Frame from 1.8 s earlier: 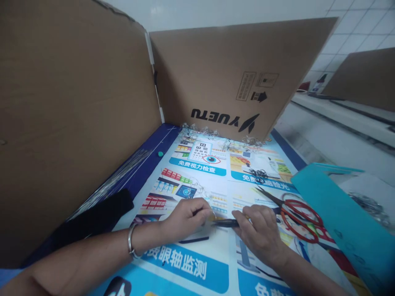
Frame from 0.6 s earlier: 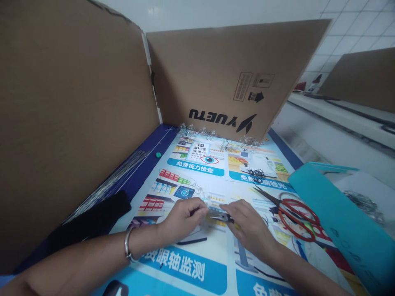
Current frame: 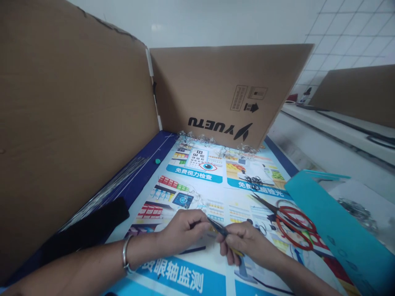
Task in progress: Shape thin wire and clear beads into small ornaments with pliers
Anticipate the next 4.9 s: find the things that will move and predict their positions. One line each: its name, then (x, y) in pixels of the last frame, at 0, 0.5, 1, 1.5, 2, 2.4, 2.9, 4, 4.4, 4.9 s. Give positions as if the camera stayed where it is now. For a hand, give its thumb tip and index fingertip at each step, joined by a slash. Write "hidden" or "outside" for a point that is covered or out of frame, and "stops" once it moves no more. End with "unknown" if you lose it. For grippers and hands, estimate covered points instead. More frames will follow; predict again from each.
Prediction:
needle-nose pliers with yellow and black handles: (226, 234) (225, 233) (231, 223) (227, 225) (226, 227) (225, 230) (231, 212) (219, 198) stops
left hand: (209, 224)/(207, 235) (208, 226)/(214, 232) (204, 218)/(205, 228) (200, 215)/(201, 223) (201, 215)/(200, 224) (203, 213)/(201, 225) (183, 182)/(184, 183) (193, 190)/(193, 196) (194, 190)/(194, 200) (194, 190)/(198, 196)
right hand: (224, 238)/(219, 248) (221, 241)/(218, 241) (223, 225)/(226, 234) (222, 228)/(223, 234) (221, 230)/(224, 235) (219, 234)/(225, 241) (224, 212)/(225, 217) (214, 200)/(214, 197) (216, 203)/(215, 199) (216, 203)/(216, 199)

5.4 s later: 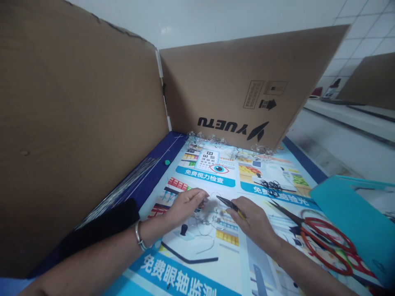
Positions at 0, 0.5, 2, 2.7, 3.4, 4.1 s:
left hand: (205, 193)/(209, 200) (204, 194)/(210, 201) (205, 195)/(208, 207) (205, 195)/(205, 207) (205, 195)/(208, 204) (209, 202)/(212, 205)

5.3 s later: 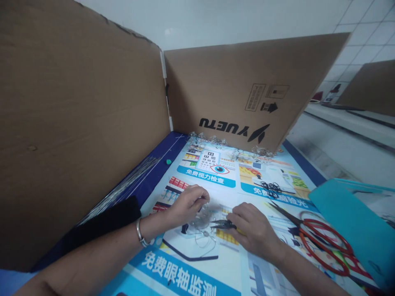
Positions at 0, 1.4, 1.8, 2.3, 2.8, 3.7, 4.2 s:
needle-nose pliers with yellow and black handles: (230, 224) (228, 216) stops
left hand: (207, 198)/(207, 204) (204, 203)/(206, 207) (204, 203)/(205, 207) (205, 206)/(206, 210) (204, 209)/(206, 213) stops
right hand: (231, 224)/(228, 220) (229, 217)/(230, 216) (229, 217)/(230, 216) (232, 216)/(227, 214) stops

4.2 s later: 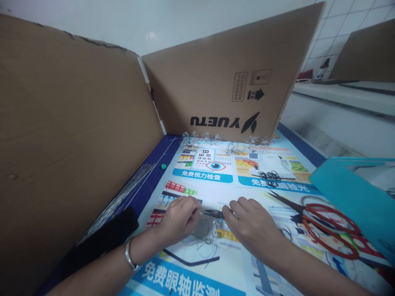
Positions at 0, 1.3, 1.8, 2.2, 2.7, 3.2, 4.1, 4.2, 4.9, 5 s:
thin wire ornament with clear beads: (205, 229) (206, 233) (207, 233) (208, 234) (208, 235) (207, 235) stops
right hand: (230, 213)/(228, 214) (229, 213)/(228, 216) (229, 216)/(226, 215) (230, 217)/(227, 217) (229, 218)/(226, 216) (230, 217)/(226, 216) (227, 220)/(227, 221) stops

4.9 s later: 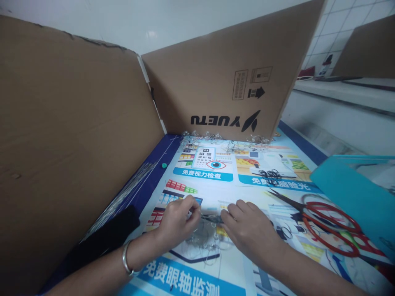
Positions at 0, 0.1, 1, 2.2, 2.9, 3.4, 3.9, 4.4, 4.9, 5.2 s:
left hand: (195, 210)/(197, 213) (195, 209)/(197, 213) (196, 210)/(197, 215) (198, 213)/(204, 218) (201, 210)/(200, 217) (201, 209)/(198, 215) (200, 208)/(197, 213) (203, 211)/(202, 215) (204, 214)/(202, 219) (205, 214)/(200, 218)
right hand: (227, 220)/(227, 222) (226, 219)/(227, 222) (225, 222)/(228, 224) (232, 220)/(234, 223) (238, 225)/(232, 224) (236, 226)/(230, 223) (235, 227)/(229, 224) (236, 227)/(230, 226) (228, 227)/(232, 230) (227, 229)/(230, 229)

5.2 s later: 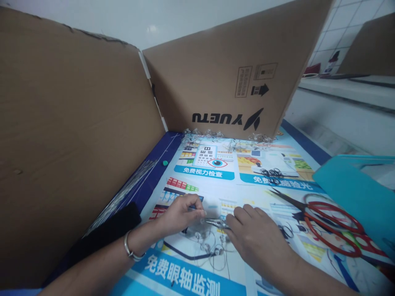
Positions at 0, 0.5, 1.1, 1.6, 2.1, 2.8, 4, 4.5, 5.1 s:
needle-nose pliers with yellow and black handles: (225, 224) (226, 224) (225, 225) (225, 224) (225, 226) (225, 226) (228, 224) (229, 223) (244, 233)
right hand: (228, 227)/(231, 227) (229, 225)/(232, 227) (229, 226)/(232, 228) (230, 226)/(232, 228) (228, 227)/(231, 228) (232, 229)/(232, 230) (232, 223)/(235, 228) (233, 225)/(236, 228) (246, 237)/(250, 238)

